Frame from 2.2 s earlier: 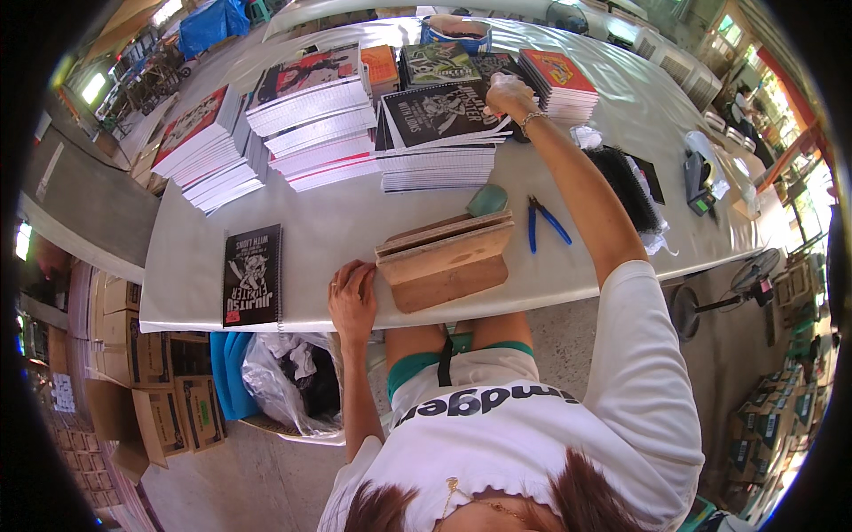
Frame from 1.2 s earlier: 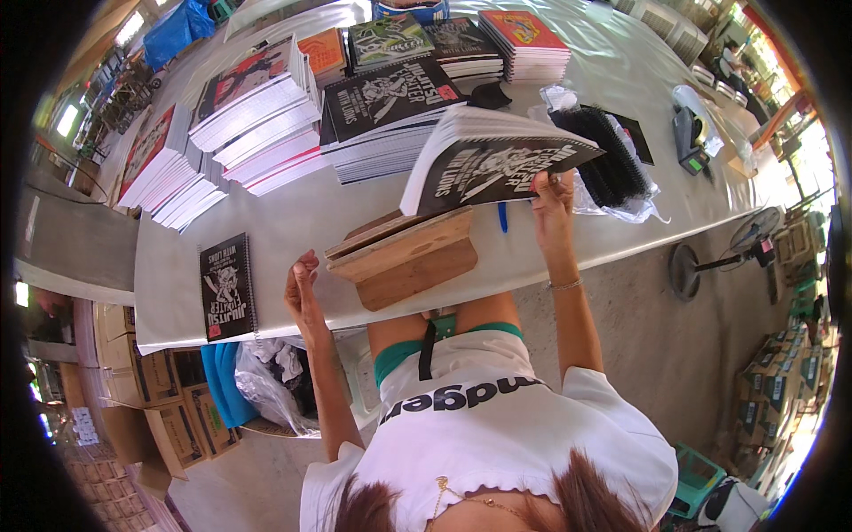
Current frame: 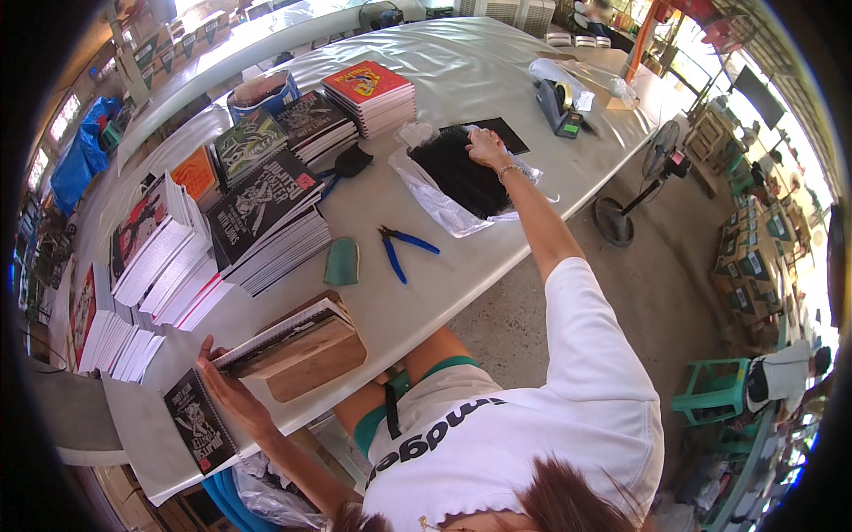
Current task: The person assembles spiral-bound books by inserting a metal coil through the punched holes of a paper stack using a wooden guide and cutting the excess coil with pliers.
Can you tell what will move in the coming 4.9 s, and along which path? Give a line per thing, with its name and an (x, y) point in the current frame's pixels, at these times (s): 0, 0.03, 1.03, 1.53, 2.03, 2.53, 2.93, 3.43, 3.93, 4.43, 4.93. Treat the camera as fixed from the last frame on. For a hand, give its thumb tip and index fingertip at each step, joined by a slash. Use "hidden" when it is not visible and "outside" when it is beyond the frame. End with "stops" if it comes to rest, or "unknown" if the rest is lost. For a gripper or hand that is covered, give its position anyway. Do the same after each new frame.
black spiral coil: hidden hidden (382, 227) (412, 172) (363, 276) (364, 285) (372, 297) (376, 294) (380, 290) (376, 282) (364, 312)
teal rubber pad: (342, 261) (342, 261) (342, 261) (342, 261) (342, 261) (342, 261) (342, 261) (348, 261) (336, 260) (320, 280) (320, 302)
wooden book guide: (309, 351) (309, 351) (309, 351) (309, 351) (309, 351) (309, 351) (309, 351) (309, 351) (309, 351) (309, 351) (295, 366)
left hand: (199, 366)/(206, 339) (199, 366)/(208, 339) (354, 302)/(312, 290) (342, 294)/(314, 297) (335, 298)/(316, 303) (340, 300)/(314, 304) (336, 315)/(324, 301) (341, 308)/(324, 295) (342, 307)/(309, 298) (330, 315)/(287, 320) (328, 323)/(290, 326)
right hand: (465, 148)/(472, 136) (466, 148)/(473, 136) (369, 235)/(357, 229) (397, 187)/(386, 185) (352, 289)/(340, 280) (347, 298)/(338, 290) (349, 289)/(348, 284) (359, 285)/(331, 254) (341, 246)/(317, 253) (332, 296)/(319, 286) (325, 308)/(306, 299)

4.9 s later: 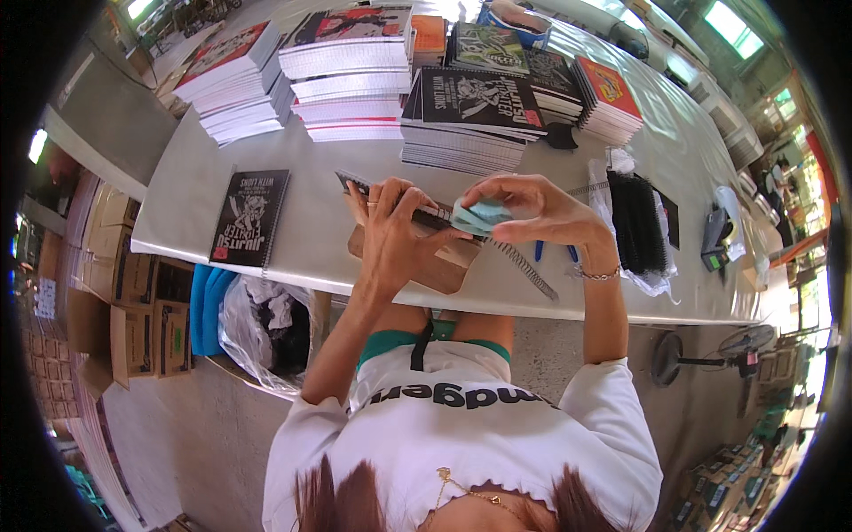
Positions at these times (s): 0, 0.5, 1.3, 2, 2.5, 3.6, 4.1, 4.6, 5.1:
black Jiujitsu Fighter book: (413, 209) (414, 207) (413, 207) (413, 205) (414, 205) (410, 206) (413, 204) (449, 214) (451, 213)
black spiral coil: (513, 254) (515, 242) (496, 228) (467, 210) (458, 204) (436, 199) (431, 198) (463, 201) (463, 202)
teal rubber pad: (481, 215) (472, 195) (450, 173) (434, 158) (444, 183) (389, 156) (376, 169) (410, 186) (410, 186)
blue-handled pliers: (554, 249) (554, 249) (554, 249) (554, 249) (554, 249) (554, 249) (554, 249) (554, 249) (506, 253)
wooden book guide: (411, 246) (414, 249) (419, 248) (414, 250) (414, 250) (414, 250) (414, 250) (450, 255) (454, 254)
left hand: (461, 237)/(428, 211) (459, 230)/(424, 186) (423, 212)/(386, 163) (401, 199)/(355, 158) (387, 191)/(342, 148) (366, 183)/(347, 151) (368, 186)/(353, 152) (393, 222)/(379, 206) (391, 222)/(387, 211)
right hand: (489, 224)/(469, 203) (477, 206)/(463, 193) (451, 182)/(458, 169) (427, 158)/(426, 167) (425, 175)/(418, 182) (382, 165)/(380, 166) (383, 178)/(373, 164) (533, 241)/(556, 215) (529, 253)/(543, 216)

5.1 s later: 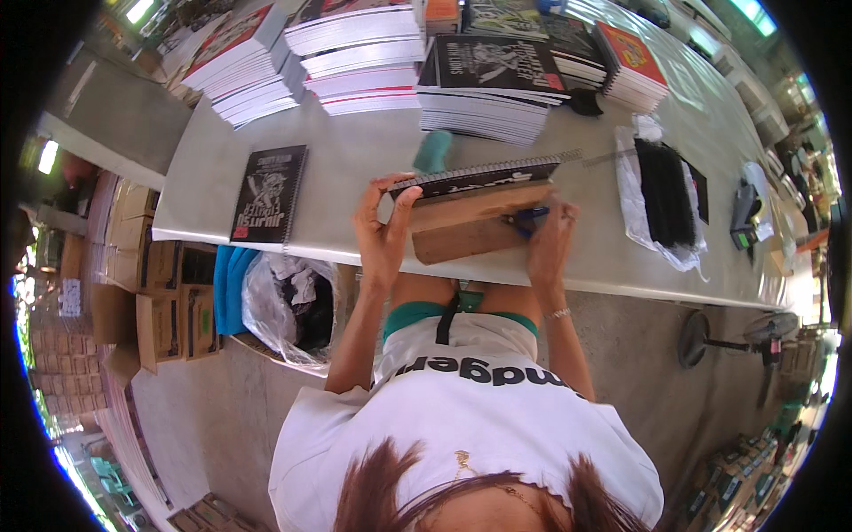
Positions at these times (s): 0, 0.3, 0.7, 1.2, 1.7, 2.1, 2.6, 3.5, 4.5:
black Jiujitsu Fighter book: (473, 180) (468, 175) (474, 178) (476, 180) (480, 178) (477, 178) (243, 168) (274, 194) (269, 194)
black Jiujitsu Fighter book: (497, 66) (497, 66) (497, 66) (497, 66) (497, 66) (497, 66) (497, 66) (497, 66) (580, 89)
black spiral coil: (485, 168) (479, 163) (485, 165) (488, 166) (492, 163) (495, 162) (285, 160) (309, 191) (294, 198)
blue-handled pliers: (527, 218) (529, 217) (577, 211) (414, 239) (426, 258) (561, 226) (592, 217) (593, 229) (593, 229)
wooden book guide: (477, 222) (473, 221) (471, 220) (470, 219) (471, 218) (453, 225) (448, 218) stops
left hand: (410, 191)/(406, 180) (413, 194)/(405, 177) (413, 199)/(410, 182) (409, 205)/(412, 185) (405, 210)/(409, 186) (400, 205)/(406, 177) (199, 218)/(196, 211) (233, 229)/(229, 230) (259, 218)/(256, 205)
right hand: (555, 222)/(568, 183) (543, 225)/(550, 196) (572, 228)/(581, 209) (417, 255)/(433, 216) (420, 248)/(405, 259) (557, 221)/(563, 212) (586, 213)/(602, 200) (585, 99)/(585, 95) (599, 127)/(608, 111)

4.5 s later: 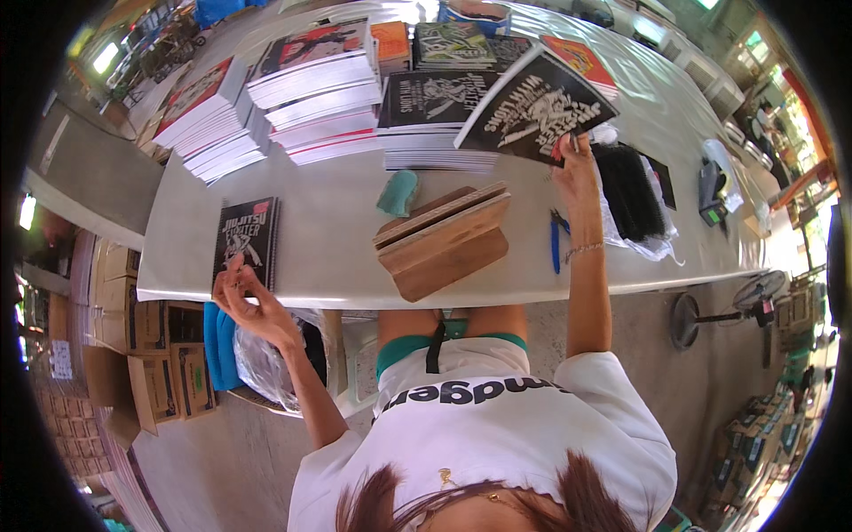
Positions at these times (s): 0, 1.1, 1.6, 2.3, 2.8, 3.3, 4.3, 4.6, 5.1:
black Jiujitsu Fighter book: (535, 109) (375, 220) (390, 225) (403, 221) stops
black spiral coil: hidden (564, 167) (576, 136) (508, 210) (512, 219) (506, 225) (518, 236) (520, 231) (525, 229)
teal rubber pad: (398, 193) (398, 193) (398, 193) (398, 193) (398, 193) (398, 193) (474, 203) (478, 187) (507, 209)
left hand: (244, 270)/(239, 257) (344, 237)/(314, 197) (347, 227)/(304, 199) (485, 228)/(451, 208) (476, 223)/(457, 209) (471, 230)/(473, 211) (475, 231)/(470, 218) (475, 227)/(468, 215) (456, 230)/(423, 216)
right hand: (558, 141)/(565, 125) (587, 145)/(615, 139) (574, 117)/(567, 114) (494, 216)/(490, 201) (491, 223)/(491, 209) (492, 218)/(490, 213) (479, 231)/(461, 190) (495, 203)/(468, 175) (543, 213)/(473, 199)

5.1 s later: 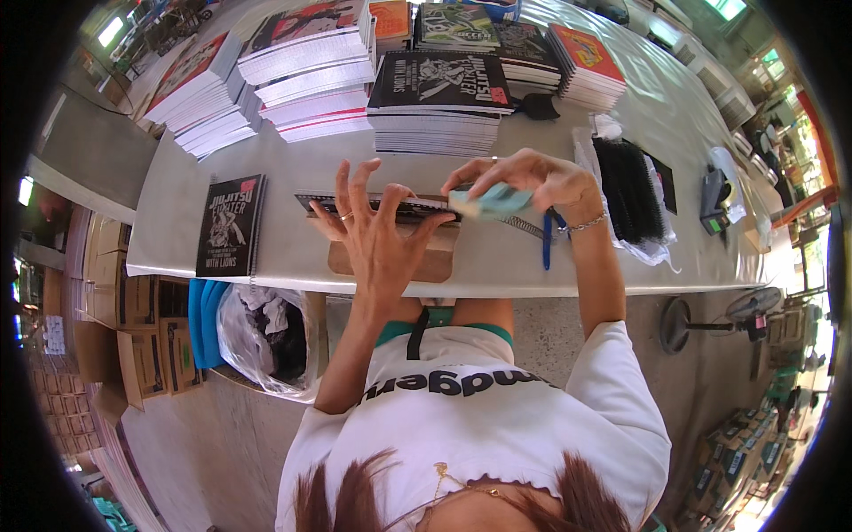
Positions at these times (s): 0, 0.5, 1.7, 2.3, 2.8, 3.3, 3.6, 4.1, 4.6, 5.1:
black spiral coil: (513, 222) (500, 220) (482, 208) (470, 195) (462, 191) (447, 194) (437, 189) (427, 184) (414, 193) (413, 188)
teal rubber pad: (491, 201) (463, 197) (432, 191) (428, 157) (436, 168) (381, 162) (376, 153) (360, 152) (344, 151) (361, 148)
left hand: (441, 218)/(407, 201) (446, 217)/(405, 196) (432, 209)/(392, 165) (403, 199)/(342, 157) (383, 196)/(304, 157) (358, 191)/(313, 156) (346, 189)/(312, 158) (338, 186)/(317, 156) stops
right hand: (532, 207)/(458, 187) (476, 204)/(451, 190) (461, 182)/(433, 182) (439, 163)/(433, 157) (414, 175)/(417, 170) (388, 150)/(374, 156) (374, 142)/(362, 159) (372, 176)/(373, 177) (345, 159)/(329, 154) (350, 142)/(344, 149)

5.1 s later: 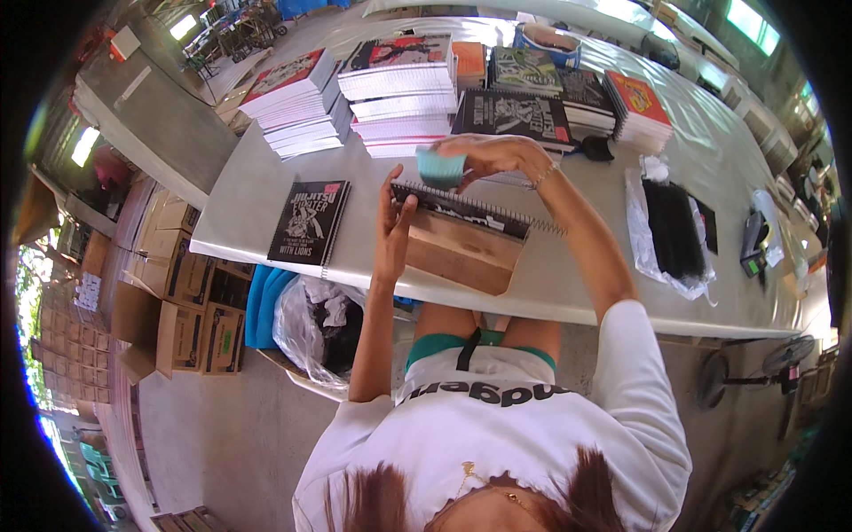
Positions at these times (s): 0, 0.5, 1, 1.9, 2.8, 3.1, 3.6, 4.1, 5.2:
black Jiujitsu Fighter book: (461, 213) (478, 210) (486, 220) (490, 222) (488, 222) (455, 210) (276, 201) (319, 220) (316, 223)
black spiral coil: (483, 206) (491, 198) (501, 210) (501, 209) (496, 212) (464, 187) (286, 167) (339, 222) (338, 226)
teal rubber pad: (441, 166) (517, 191) (561, 212) stops
blue-handled pliers: (593, 261) (593, 261) (593, 261) (443, 257) (586, 237) (604, 250) (603, 246) (605, 248) (601, 257)
wooden book guide: (462, 253) (475, 250) (491, 258) stops
left hand: (414, 193)/(399, 165) (434, 204)/(426, 191) (441, 231)/(434, 216) (426, 232)/(431, 218) (434, 235)/(430, 216) (373, 206)/(371, 191) (231, 149)/(229, 136) (329, 172)/(336, 172) (305, 210)/(303, 193)
right hand: (434, 158)/(425, 166) (518, 208)/(499, 194) (588, 273)/(613, 253) (445, 283)/(444, 236) (569, 253)/(592, 227) (604, 251)/(613, 237) (603, 253)/(610, 239) (606, 253)/(612, 240) (605, 218)/(609, 205)

